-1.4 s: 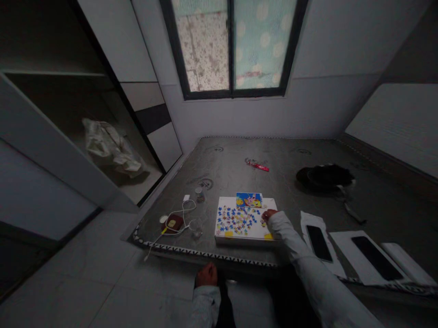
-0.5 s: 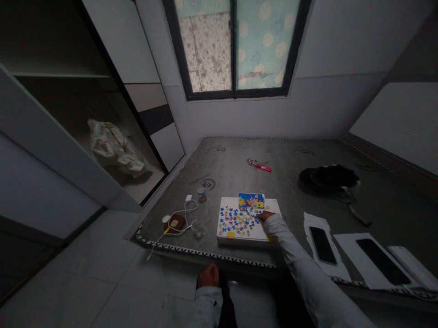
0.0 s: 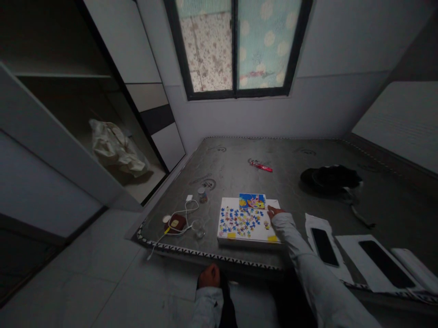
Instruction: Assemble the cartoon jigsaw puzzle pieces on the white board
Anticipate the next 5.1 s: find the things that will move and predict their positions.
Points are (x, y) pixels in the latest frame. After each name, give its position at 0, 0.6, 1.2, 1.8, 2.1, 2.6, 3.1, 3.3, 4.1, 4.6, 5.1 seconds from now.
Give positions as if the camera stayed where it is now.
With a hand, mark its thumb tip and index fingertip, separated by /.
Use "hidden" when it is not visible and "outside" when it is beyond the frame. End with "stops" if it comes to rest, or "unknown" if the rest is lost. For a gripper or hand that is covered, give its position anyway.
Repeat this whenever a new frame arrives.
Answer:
yellowish jigsaw piece: (267, 225) (267, 225) (267, 225) (267, 225) (267, 225) (267, 224) (267, 224) (267, 224) (261, 226) stops
right hand: (265, 214)/(268, 209) (267, 215)/(271, 212) (267, 214)/(270, 212) (271, 224)/(274, 222) (271, 225)/(274, 223) unknown

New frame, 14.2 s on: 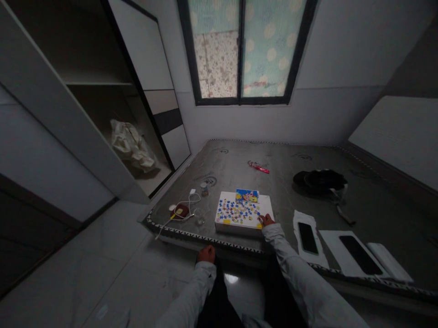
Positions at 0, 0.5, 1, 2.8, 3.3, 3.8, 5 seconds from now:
right hand: (257, 224)/(260, 219) (257, 212)/(259, 209) unknown

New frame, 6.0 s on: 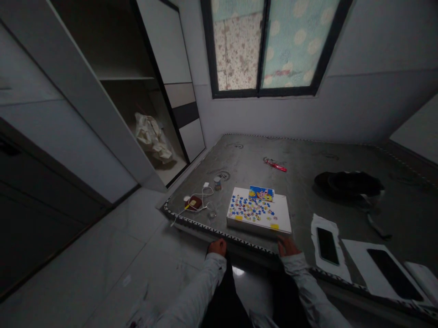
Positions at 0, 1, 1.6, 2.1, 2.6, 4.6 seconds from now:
left hand: (228, 244)/(225, 244) (229, 211)/(226, 209) (232, 209)/(229, 206) (232, 208)/(229, 205) unknown

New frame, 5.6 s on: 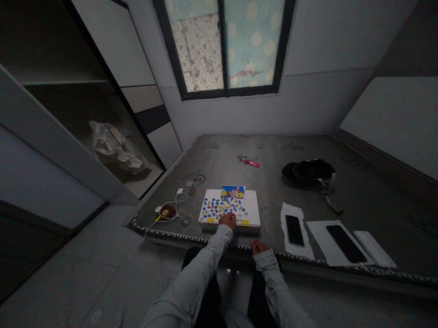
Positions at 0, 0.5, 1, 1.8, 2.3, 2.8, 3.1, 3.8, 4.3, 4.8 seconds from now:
left hand: (238, 218)/(235, 216) (239, 226)/(237, 218) (239, 224)/(236, 219) (243, 216)/(241, 215) (241, 221)/(238, 218) (240, 226)/(237, 219) (240, 226)/(238, 219) (241, 228)/(237, 222) (234, 233)/(231, 226) (210, 250)/(206, 248)
right hand: (248, 243)/(252, 243) (248, 243)/(251, 243) (247, 243)/(251, 244) (246, 224)/(249, 224) (243, 211)/(246, 209) (243, 214)/(247, 212) (241, 216)/(245, 215) (239, 216)/(242, 214) (254, 232)/(257, 232) unknown

